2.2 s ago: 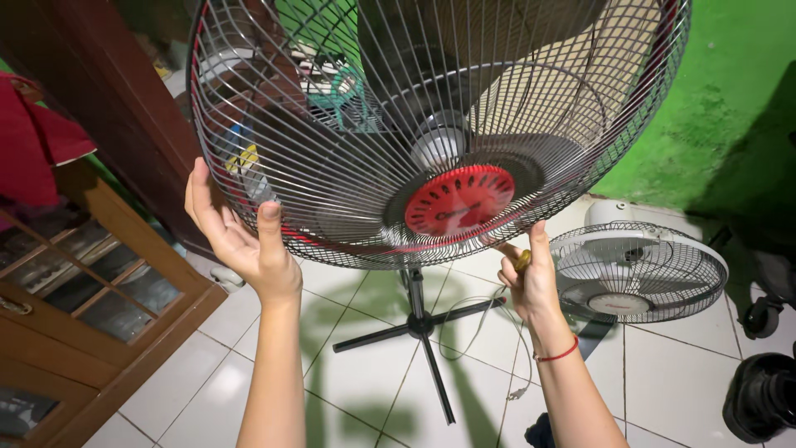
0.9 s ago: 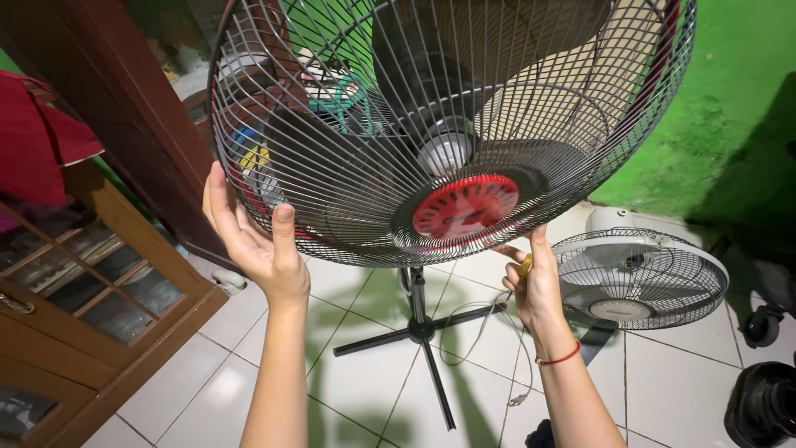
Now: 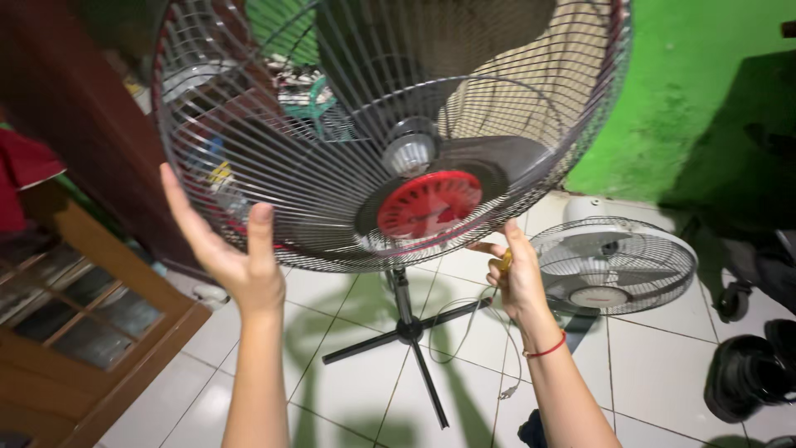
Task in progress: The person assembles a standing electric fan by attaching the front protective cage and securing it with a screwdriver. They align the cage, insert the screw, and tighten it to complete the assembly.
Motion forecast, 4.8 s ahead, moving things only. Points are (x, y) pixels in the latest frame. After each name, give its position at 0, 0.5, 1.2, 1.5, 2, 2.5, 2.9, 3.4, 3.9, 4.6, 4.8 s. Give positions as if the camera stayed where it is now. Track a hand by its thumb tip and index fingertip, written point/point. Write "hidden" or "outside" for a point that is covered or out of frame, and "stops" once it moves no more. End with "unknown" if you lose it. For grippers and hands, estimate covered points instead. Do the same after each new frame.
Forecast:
black wire front fan cage with red hub: (398, 131) (372, 114) (366, 99) (375, 109) (386, 120) (373, 122) (365, 122) (367, 128) (379, 118) (394, 110) (394, 116)
small yellow-handled screwdriver: (502, 264) (516, 253) (536, 238) hidden hidden hidden outside outside outside outside outside
left hand: (269, 202)/(172, 176) (259, 194)/(165, 161) (249, 196)/(162, 162) (253, 202)/(155, 167) (309, 220)/(133, 173) (306, 216)/(147, 172) (306, 216)/(142, 173) (306, 220)/(191, 226) (302, 256)/(292, 248) (314, 251)/(289, 247) (313, 253)/(279, 240)
right hand: (514, 221)/(491, 227) (506, 225)/(547, 190) (546, 194)/(565, 172) (543, 189)/(583, 143) (545, 194)/(579, 154) outside outside outside outside outside outside

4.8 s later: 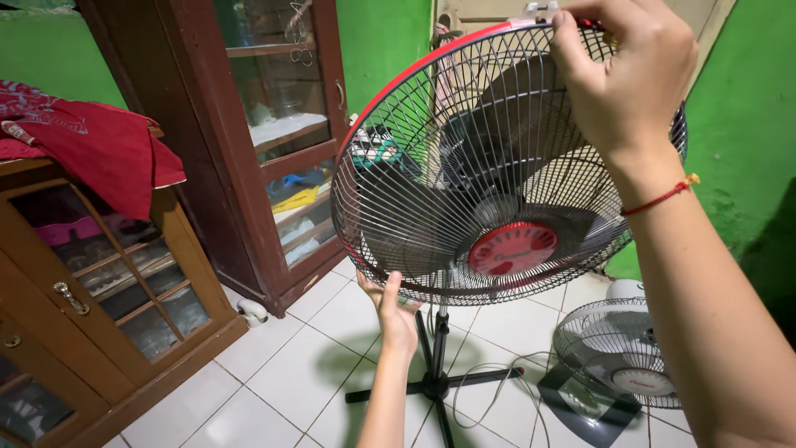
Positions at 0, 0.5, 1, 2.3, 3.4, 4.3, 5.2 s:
black wire front fan cage with red hub: (500, 174) (494, 174) (497, 177) (484, 187) (486, 181) (478, 173) (490, 181)
small yellow-handled screwdriver: (609, 39) hidden hidden hidden hidden (538, 327) hidden
left hand: (396, 274)/(359, 260) (392, 269)/(356, 260) (396, 281)/(360, 266) (428, 264)/(330, 230) (426, 258)/(321, 230) (423, 247)/(318, 224) (394, 286)/(331, 247)
right hand: (576, 31)/(567, 18) (638, 144)/(693, 119) (632, 188)/(692, 153) (597, 104)/(638, 66) (608, 75)/(648, 73) (561, 276)/(538, 278) (570, 279)/(558, 266)

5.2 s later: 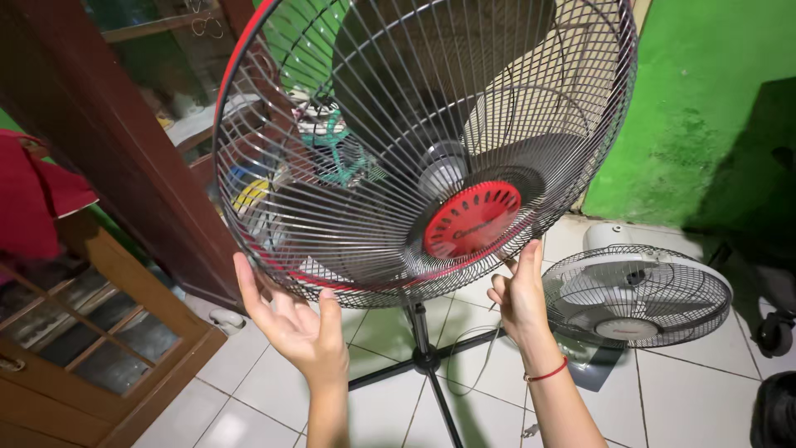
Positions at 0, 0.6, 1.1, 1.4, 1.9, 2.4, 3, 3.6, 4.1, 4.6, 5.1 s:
black wire front fan cage with red hub: (429, 147) (426, 150) (429, 151) (427, 153) (425, 153) (433, 157) (435, 162) (425, 170) (425, 180) (410, 181) (421, 177)
left hand: (331, 292)/(243, 263) (327, 297)/(302, 277) (350, 292)/(314, 279) (342, 302)/(321, 274) (343, 305)/(324, 278) (319, 296)/(326, 276) (316, 292)/(322, 272) (313, 297)/(307, 280) (313, 299)/(309, 282) (324, 303)/(298, 280) (327, 297)/(295, 278)
right hand: (537, 242)/(525, 227) (538, 238)/(494, 244) (537, 239)/(495, 242) (535, 242)/(493, 243) (534, 243)/(497, 244) (532, 246)/(497, 237) (529, 251)/(493, 249) (529, 258)/(516, 239) (527, 260)/(534, 238) (525, 261)/(540, 244) (525, 263)/(529, 246)

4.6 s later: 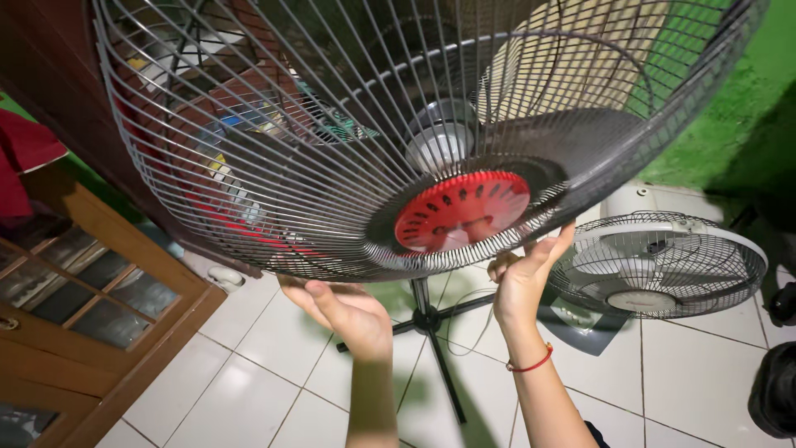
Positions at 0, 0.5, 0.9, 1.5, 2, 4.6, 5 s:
black wire front fan cage with red hub: (423, 137) (436, 131) (413, 136) (403, 134) (397, 131) (405, 105) (406, 106)
left hand: (315, 288)/(286, 255) (318, 281)/(283, 253) (314, 269)/(278, 246) (317, 266)/(280, 246) (308, 263)/(275, 246) unknown
right hand: (557, 239)/(573, 217) (557, 240)/(560, 219) (559, 226)/(559, 206) (560, 230)/(563, 212) (554, 235)/(560, 216) outside outside

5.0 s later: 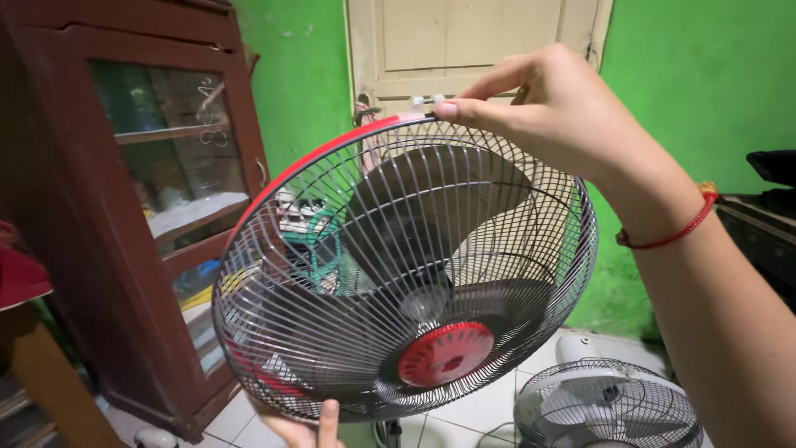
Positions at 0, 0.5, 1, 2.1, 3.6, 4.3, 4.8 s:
black wire front fan cage with red hub: (410, 274) (404, 278) (405, 282) (390, 292) (428, 276) (416, 286) (411, 292)
left hand: (332, 395)/(252, 378) (332, 393)/(259, 377) (325, 393)/(253, 377) (347, 378)/(265, 375) (337, 392)/(270, 374) (260, 398)/(263, 388) (256, 403)/(259, 394)
right hand: (449, 116)/(460, 110) (437, 123)/(442, 114) (396, 146)/(386, 93) (254, 235)/(258, 218) (451, 391)/(451, 399) (444, 396)/(435, 378) (441, 395)/(433, 380)

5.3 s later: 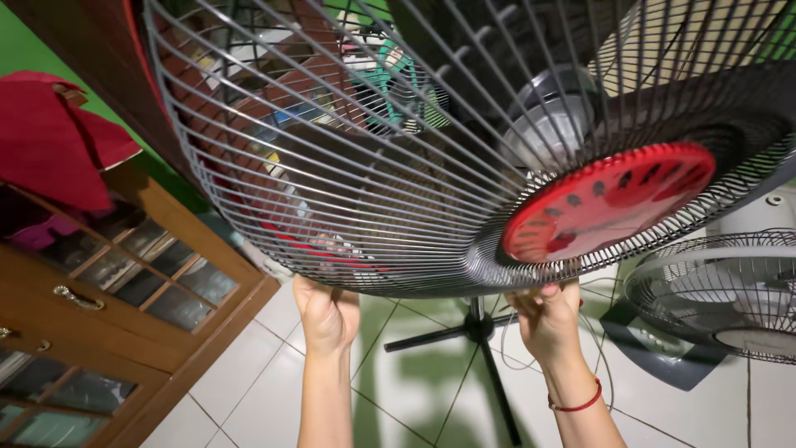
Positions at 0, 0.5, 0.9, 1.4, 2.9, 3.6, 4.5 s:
black wire front fan cage with red hub: (504, 149) (477, 151) (478, 146) (506, 140) (568, 76) (699, 101) (611, 117)
small yellow-handled screwdriver: (550, 287) (572, 289) (590, 291) hidden hidden hidden hidden
left hand: (329, 267)/(332, 252) (313, 275)/(318, 265) (412, 289)/(319, 250) (375, 283)/(323, 247) (371, 295)/(312, 241) unknown
right hand: (549, 285)/(544, 266) (522, 295)/(535, 299) (637, 282)/(599, 280) (756, 230)/(692, 232) (752, 212)/(728, 204) unknown

